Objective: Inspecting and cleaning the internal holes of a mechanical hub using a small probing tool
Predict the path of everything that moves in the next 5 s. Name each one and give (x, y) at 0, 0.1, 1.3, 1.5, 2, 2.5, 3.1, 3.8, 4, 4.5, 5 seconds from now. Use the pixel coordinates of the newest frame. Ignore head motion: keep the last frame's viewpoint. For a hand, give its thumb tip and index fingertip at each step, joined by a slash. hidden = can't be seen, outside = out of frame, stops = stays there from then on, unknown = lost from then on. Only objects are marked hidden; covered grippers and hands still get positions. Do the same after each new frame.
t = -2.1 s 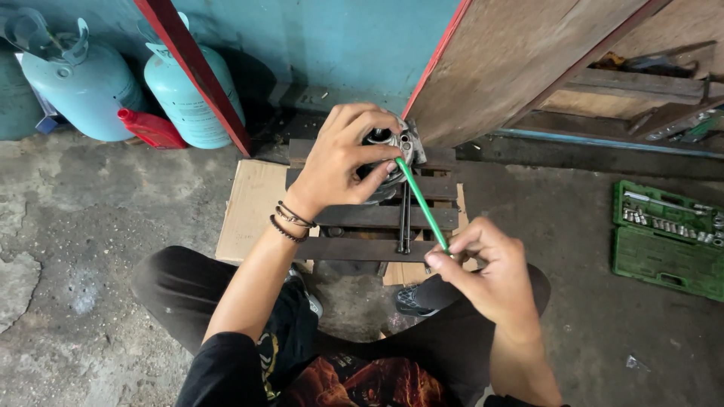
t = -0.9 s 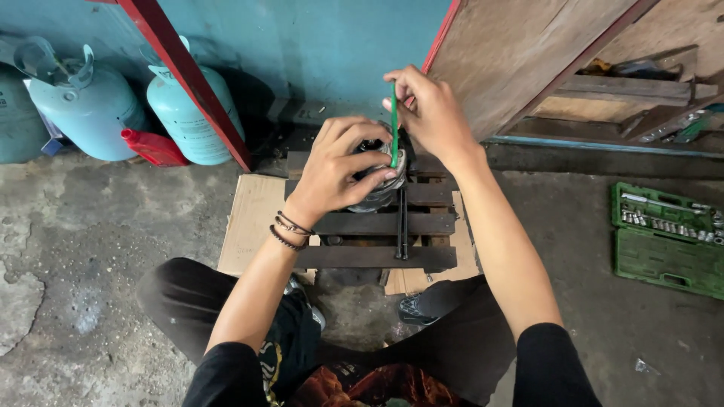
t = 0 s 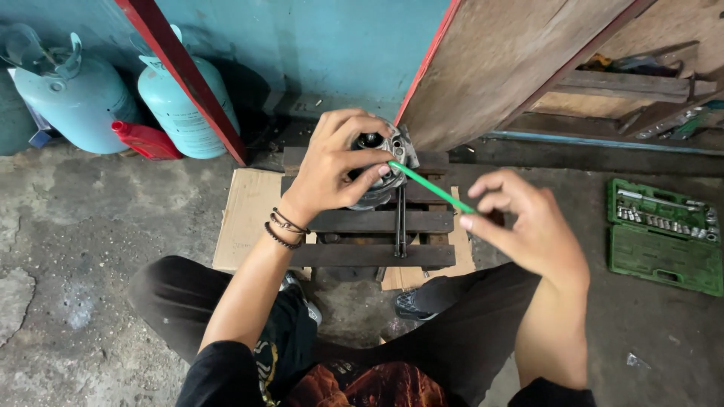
green-handled probing tool: (434, 189) (429, 198) (390, 123) (390, 119) (441, 162) (414, 209) (404, 214) (411, 132) (391, 121) (394, 111) (438, 157)
right hand: (469, 221)/(471, 190) (459, 236)/(461, 212) (397, 109)/(374, 82) (392, 102)/(371, 66) (453, 170)/(457, 160) (425, 248)/(416, 219) (411, 268)/(395, 217) (425, 102)/(419, 83) (386, 95)/(381, 71) (389, 78)/(388, 45) (479, 149)/(490, 150)

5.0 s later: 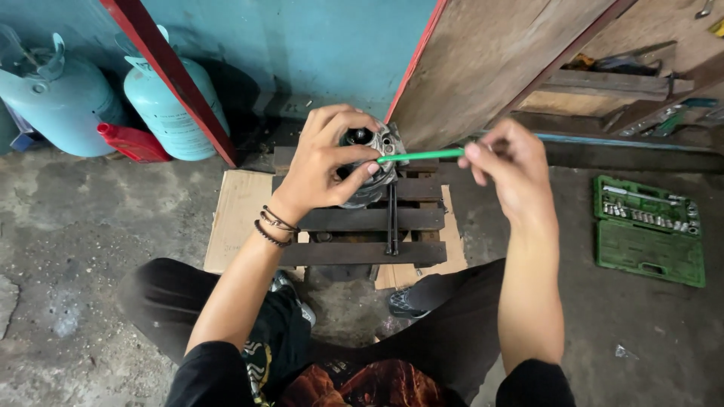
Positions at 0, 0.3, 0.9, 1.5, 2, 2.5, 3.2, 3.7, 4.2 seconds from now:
green-handled probing tool: (430, 155) (427, 188) (427, 157) (377, 121) (426, 159) (410, 209) (415, 208) (394, 125) (386, 116)
right hand: (470, 146)/(481, 147) (456, 212)/(469, 210) (454, 162)/(452, 150) (383, 108)/(362, 89) (445, 159)/(443, 152) (426, 249)/(417, 226) (442, 253)/(428, 217) (402, 88)/(398, 77) (385, 72)/(378, 57)

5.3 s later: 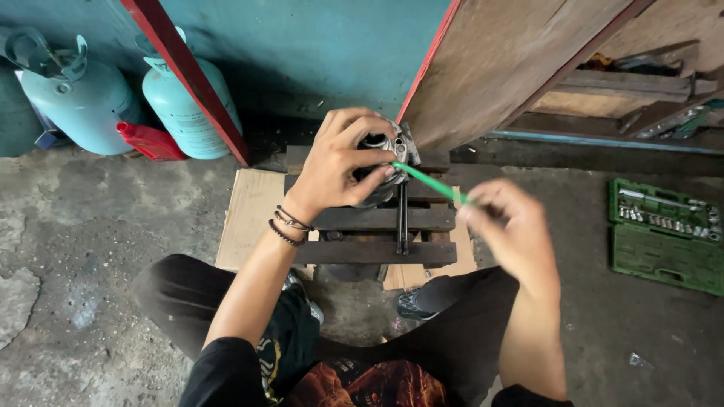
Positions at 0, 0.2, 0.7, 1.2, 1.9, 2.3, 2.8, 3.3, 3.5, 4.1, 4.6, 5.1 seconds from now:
green-handled probing tool: (439, 188) (436, 151) (387, 124) (421, 135) (436, 196) (442, 162) (411, 126) (388, 120) (392, 117) (449, 175) (437, 200) (431, 208)
right hand: (464, 215)/(468, 203) (458, 149)/(459, 136) (388, 108)/(363, 81) (445, 118)/(443, 104) (455, 226)/(448, 197) (467, 168)/(464, 158) (407, 97)/(414, 67) (383, 108)/(380, 114) (383, 105)/(384, 113) (460, 183)/(458, 174) (442, 218)/(443, 200) (432, 224)/(430, 211)

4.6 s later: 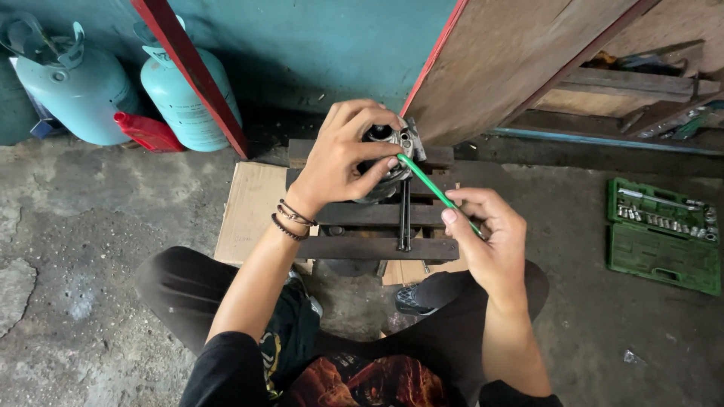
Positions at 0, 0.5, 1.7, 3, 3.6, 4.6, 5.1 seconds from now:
green-handled probing tool: (440, 196) (434, 204) (437, 137) (442, 187) (432, 132) (445, 138) (444, 186)
right hand: (445, 214)/(446, 195) (435, 219)/(433, 206) (467, 118)/(469, 117) (469, 203)/(487, 211) (456, 109)/(459, 93) (482, 123)/(480, 111) (478, 209)/(481, 200)

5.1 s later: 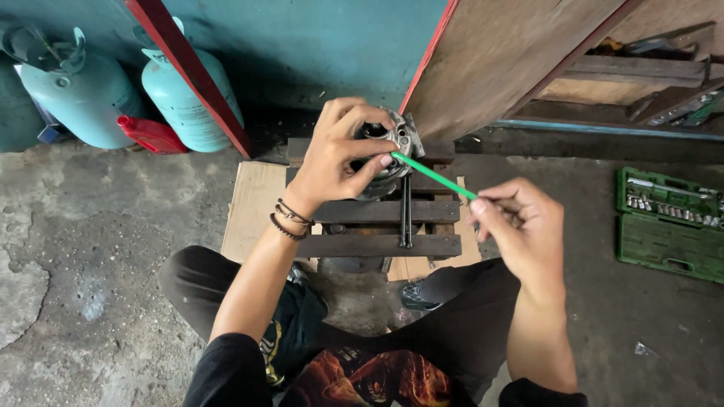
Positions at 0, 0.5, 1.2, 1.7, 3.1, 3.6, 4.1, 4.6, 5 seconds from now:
green-handled probing tool: (442, 181) (426, 202) (434, 189) (406, 114) (426, 195) (419, 202) (437, 184) (407, 115) (388, 106)
right hand: (477, 203)/(481, 194) (440, 247)/(446, 229) (463, 229)/(466, 203) (416, 76)/(415, 62) (442, 234)/(463, 237) (426, 250)/(440, 249) (473, 215)/(477, 204) (419, 78)/(420, 61) (383, 69)/(378, 49)

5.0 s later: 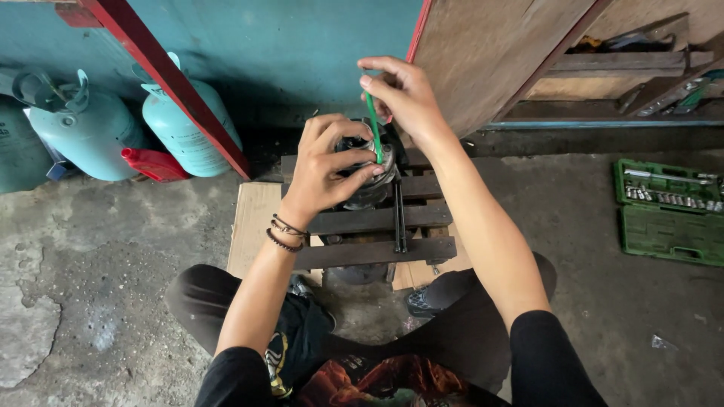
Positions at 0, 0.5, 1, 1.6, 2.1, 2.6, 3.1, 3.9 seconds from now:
green-handled probing tool: (372, 118) (427, 149) (411, 208) (381, 122) (392, 120) (434, 173) (421, 201) (420, 140)
right hand: (363, 83)/(358, 66) (465, 131)/(477, 128) (411, 255)/(431, 240) (371, 91)/(365, 72) (392, 82)/(394, 59) (463, 176)/(482, 180) (437, 230)/(460, 232) (446, 120)/(448, 113)

